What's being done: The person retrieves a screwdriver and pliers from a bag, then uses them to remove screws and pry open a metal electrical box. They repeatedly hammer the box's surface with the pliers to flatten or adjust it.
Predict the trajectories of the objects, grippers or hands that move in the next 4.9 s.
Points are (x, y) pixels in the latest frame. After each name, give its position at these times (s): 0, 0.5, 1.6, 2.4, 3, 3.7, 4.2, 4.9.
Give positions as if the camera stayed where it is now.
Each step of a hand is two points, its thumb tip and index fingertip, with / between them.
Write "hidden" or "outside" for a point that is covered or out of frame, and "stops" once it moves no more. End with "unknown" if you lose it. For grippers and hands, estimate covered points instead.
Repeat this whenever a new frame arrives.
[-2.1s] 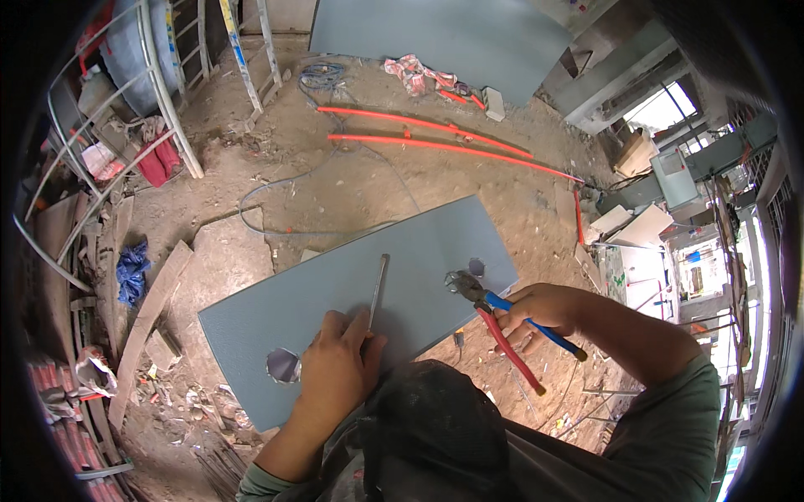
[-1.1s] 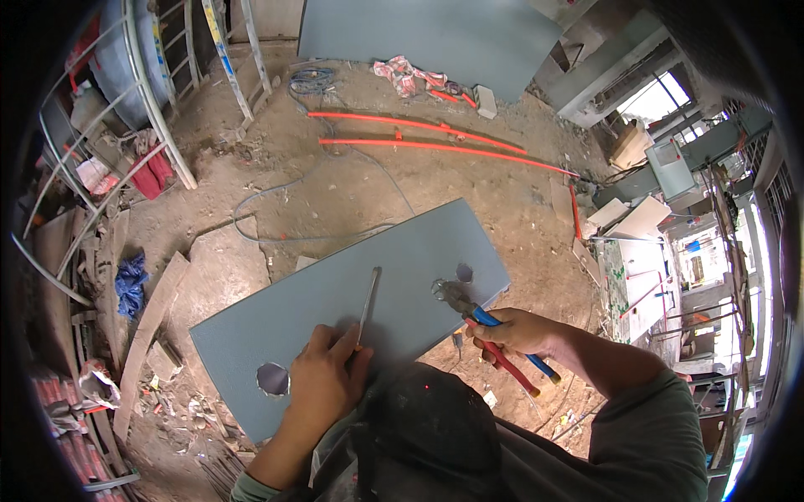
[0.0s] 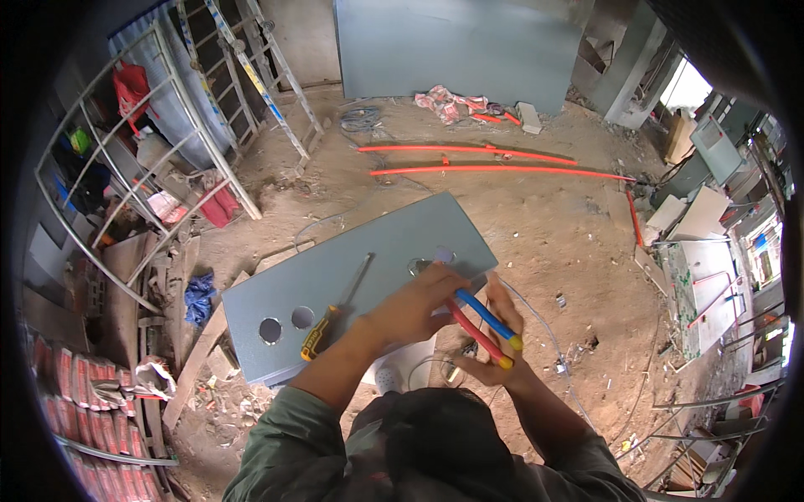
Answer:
pliers with red and blue handles: (465, 311) (462, 282) (459, 299) (456, 291) (457, 295) (447, 214) (454, 289) (443, 292)
left hand: (449, 318)/(468, 285) (310, 245)/(307, 245) (322, 249)/(309, 244) (327, 254)/(310, 244) stops
right hand: (454, 360)/(481, 309) (471, 280)/(471, 274) (474, 321)/(488, 280) (452, 329)/(479, 263) (443, 292)/(448, 277) (442, 183)/(440, 189) (443, 300)/(464, 251) (436, 302)/(451, 270)

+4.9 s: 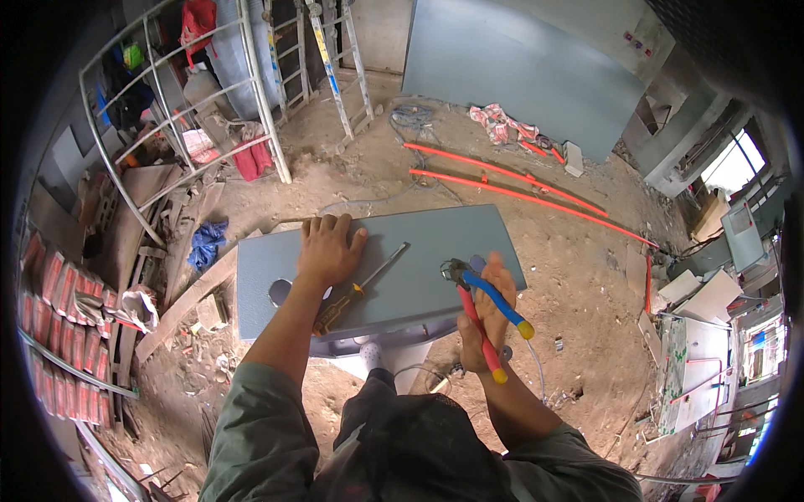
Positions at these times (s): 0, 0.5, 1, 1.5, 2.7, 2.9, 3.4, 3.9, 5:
pliers with red and blue handles: (479, 299) (490, 252) (495, 254) (488, 205) (473, 210) (490, 203) (488, 203) (488, 204) (560, 365)
left hand: (362, 231)/(346, 219) (360, 232)/(345, 219) (359, 230)/(346, 219) (362, 230)/(347, 217) (356, 228)/(344, 220) (359, 222)/(348, 215) (358, 225)/(349, 218) (358, 227)/(347, 217) (343, 221)/(336, 216)
right hand: (468, 307)/(492, 278) (488, 230)/(489, 232) (499, 234)/(508, 215) (486, 165)/(484, 175) (452, 190)/(457, 200) (492, 160)/(491, 174) (493, 163)/(488, 174) (488, 158)/(483, 173) (600, 351)/(586, 352)

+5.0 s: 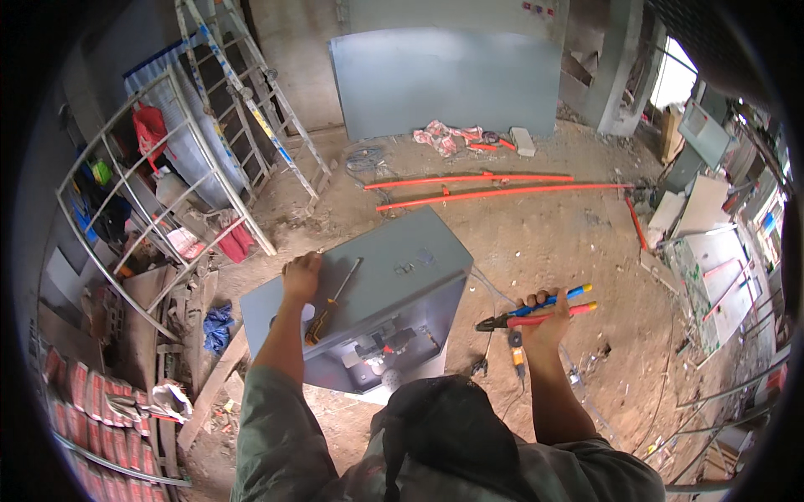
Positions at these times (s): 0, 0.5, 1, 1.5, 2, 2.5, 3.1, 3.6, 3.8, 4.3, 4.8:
pliers with red and blue handles: (533, 314) (487, 335) (507, 353) (515, 346) (503, 334) (471, 278) (458, 246) (412, 235) (441, 223) (444, 232) (455, 228)
left hand: (319, 259)/(314, 258) (449, 360)/(443, 341) (479, 369)/(477, 349) (508, 355)/(496, 351) (483, 331)/(490, 316) (474, 274)/(480, 253) (483, 233)/(480, 216) (418, 200)/(415, 202) (457, 205)/(448, 197) (467, 215)/(455, 194) (467, 218)/(455, 188)
right hand: (565, 288)/(553, 294) (501, 308)/(488, 298) (527, 323)/(506, 309) (553, 345)/(555, 322) (521, 314)/(483, 357) (491, 276)/(488, 270) (486, 253)/(476, 250) (442, 238)/(451, 235) (452, 239)/(452, 234) (461, 233)/(457, 237) (486, 228)/(472, 222)

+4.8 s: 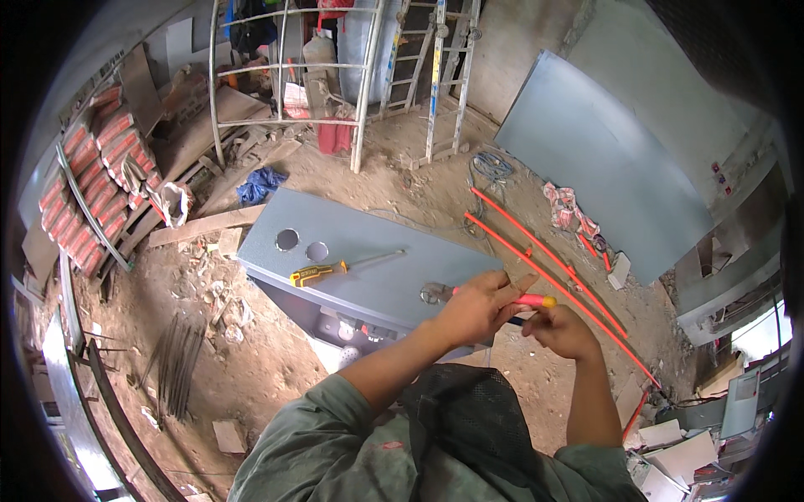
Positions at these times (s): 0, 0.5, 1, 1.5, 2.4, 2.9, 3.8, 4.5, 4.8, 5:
left hand: (518, 309)/(534, 274) (511, 325)/(506, 302) (508, 323)/(499, 308) (507, 327)/(498, 315) (498, 315)/(497, 298) (495, 319)/(490, 306) (498, 313)/(494, 291) (486, 322)/(488, 301) (488, 318)/(487, 296) (490, 315)/(488, 295)
right hand: (526, 329)/(520, 311) (528, 317)/(526, 300) (521, 309)/(535, 325) (523, 337)/(524, 330) (519, 331)/(517, 326) (511, 328)/(507, 323) (570, 290)/(541, 304) (568, 322)/(532, 306) (573, 319)/(534, 301) (573, 317)/(530, 306)

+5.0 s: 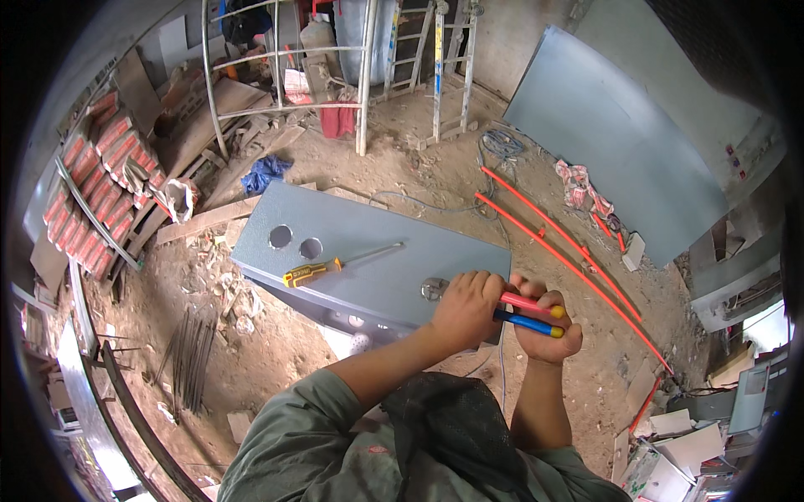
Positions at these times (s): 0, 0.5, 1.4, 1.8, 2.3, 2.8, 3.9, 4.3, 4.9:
pliers with red and blue handles: (502, 306) (496, 280) (493, 272) (468, 243) (475, 241) (496, 316) (487, 321) (425, 219) (467, 269)
left hand: (497, 312)/(495, 291) (495, 283)/(488, 265) (494, 275)/(483, 256) (485, 257)/(464, 233) (484, 255)/(466, 233) (495, 307)/(488, 290) (489, 314)/(483, 294) (457, 232)/(446, 209) (477, 279)/(465, 257)
right hand: (585, 321)/(539, 308) (569, 250)/(536, 269) (557, 230)/(532, 256) (505, 178)/(485, 221) (506, 175)/(490, 212) (559, 305)/(533, 322) (541, 321)/(516, 331) (404, 128)/(405, 168) (503, 229)/(484, 260)

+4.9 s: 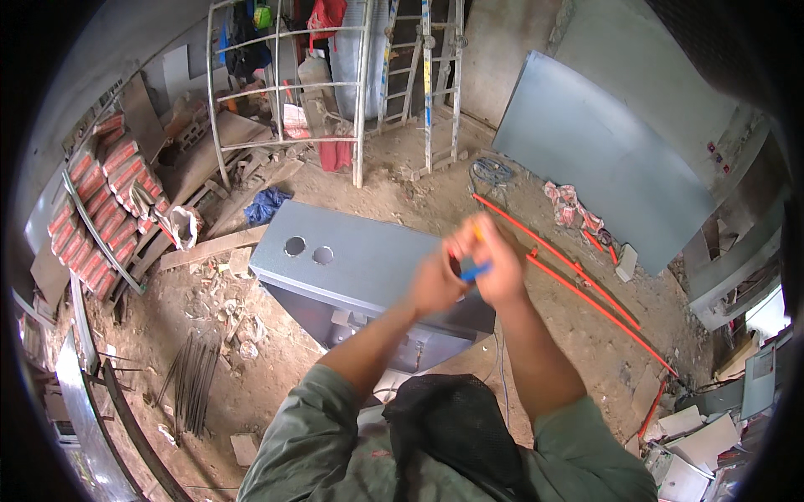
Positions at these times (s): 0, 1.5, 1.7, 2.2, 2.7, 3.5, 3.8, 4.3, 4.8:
pliers with red and blue handles: (461, 262) (468, 307) (473, 329) (366, 237) (482, 267) (482, 271) (461, 246) (377, 249) (572, 349)
left hand: (471, 276)/(459, 256) (470, 305)/(464, 283) (477, 318)/(472, 300) (399, 240)/(393, 226) (455, 274)/(450, 240) (466, 266)/(467, 259) (397, 245)/(397, 234) (354, 244)/(360, 243) (378, 247)/(374, 251)
right hand: (487, 220)/(474, 248) (492, 289)/(471, 302) (509, 326)/(487, 335) (306, 193)/(329, 223) (544, 212)/(514, 238) (530, 247)/(506, 242) (498, 181)/(478, 205) (326, 191)/(343, 223) (653, 338)/(630, 335)

